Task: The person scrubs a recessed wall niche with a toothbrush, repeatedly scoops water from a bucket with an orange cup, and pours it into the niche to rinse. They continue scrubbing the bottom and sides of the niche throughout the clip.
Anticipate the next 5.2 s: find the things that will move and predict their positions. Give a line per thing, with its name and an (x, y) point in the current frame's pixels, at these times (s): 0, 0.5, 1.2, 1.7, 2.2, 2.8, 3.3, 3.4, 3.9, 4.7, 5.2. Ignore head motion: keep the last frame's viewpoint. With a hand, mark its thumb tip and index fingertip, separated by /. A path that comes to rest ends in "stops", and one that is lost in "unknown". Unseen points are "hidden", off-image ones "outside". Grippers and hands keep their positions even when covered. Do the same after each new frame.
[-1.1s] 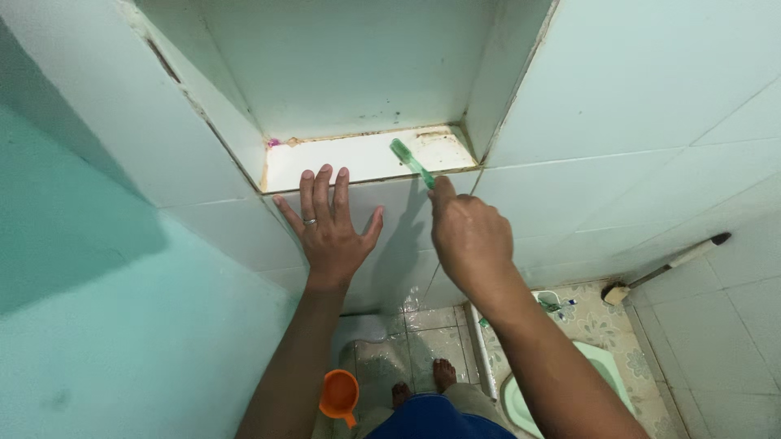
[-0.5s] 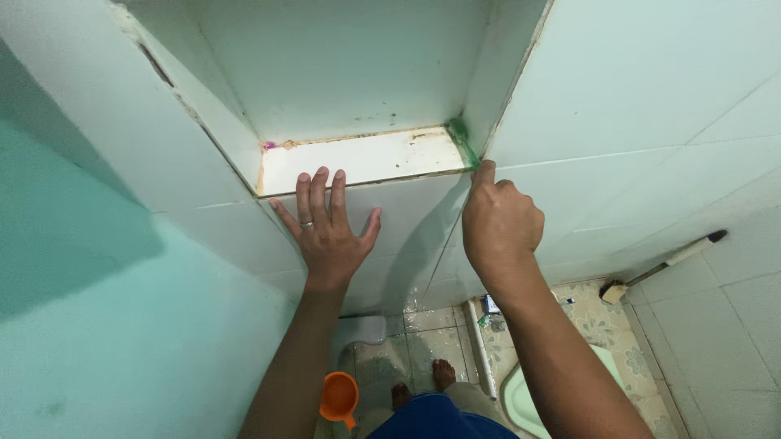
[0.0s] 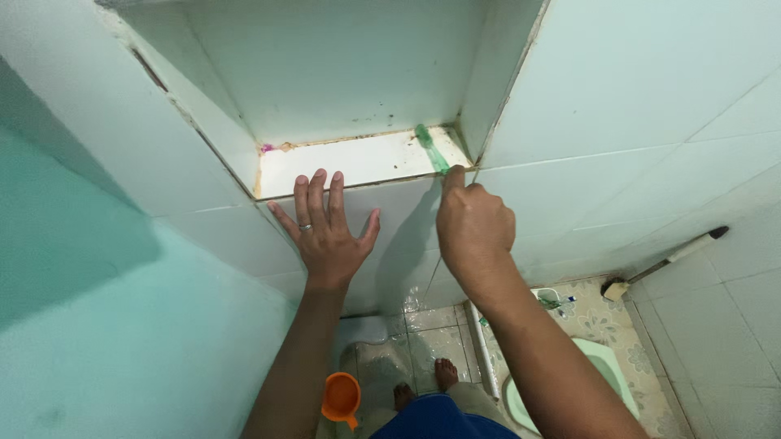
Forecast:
green toothbrush: (436, 155) (419, 160) (447, 156) (400, 174) (453, 170) (476, 166) (470, 166) (466, 169) (465, 162) (456, 167) (472, 171)
right hand: (457, 195)/(463, 171) (434, 188)/(443, 182) (463, 191)/(472, 176) (419, 208)/(428, 201) (467, 202)/(479, 191) (487, 202)/(500, 188) (478, 194)/(488, 195) (474, 199)/(485, 198) (474, 187)/(484, 188) (469, 197)/(477, 198) (485, 199)/(492, 205)

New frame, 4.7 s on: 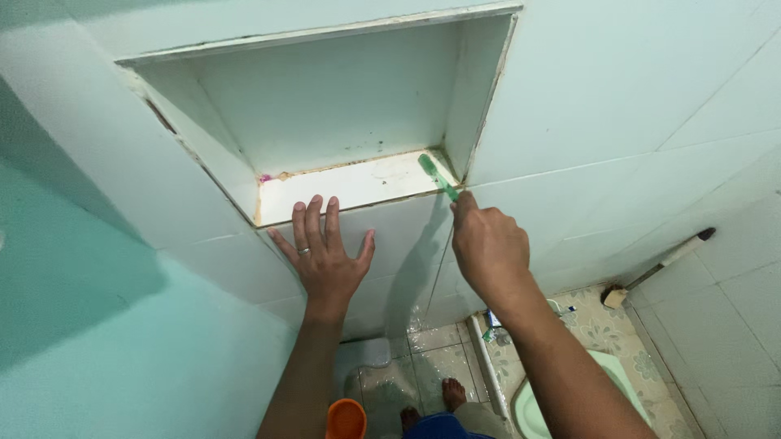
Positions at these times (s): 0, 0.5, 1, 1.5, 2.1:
green toothbrush: (442, 182) (458, 185) (453, 182) (468, 201) (430, 193)
right hand: (456, 209)/(464, 209) (471, 210)/(479, 215) (466, 205)/(472, 205) (478, 227)/(486, 227) (442, 217)/(451, 222)

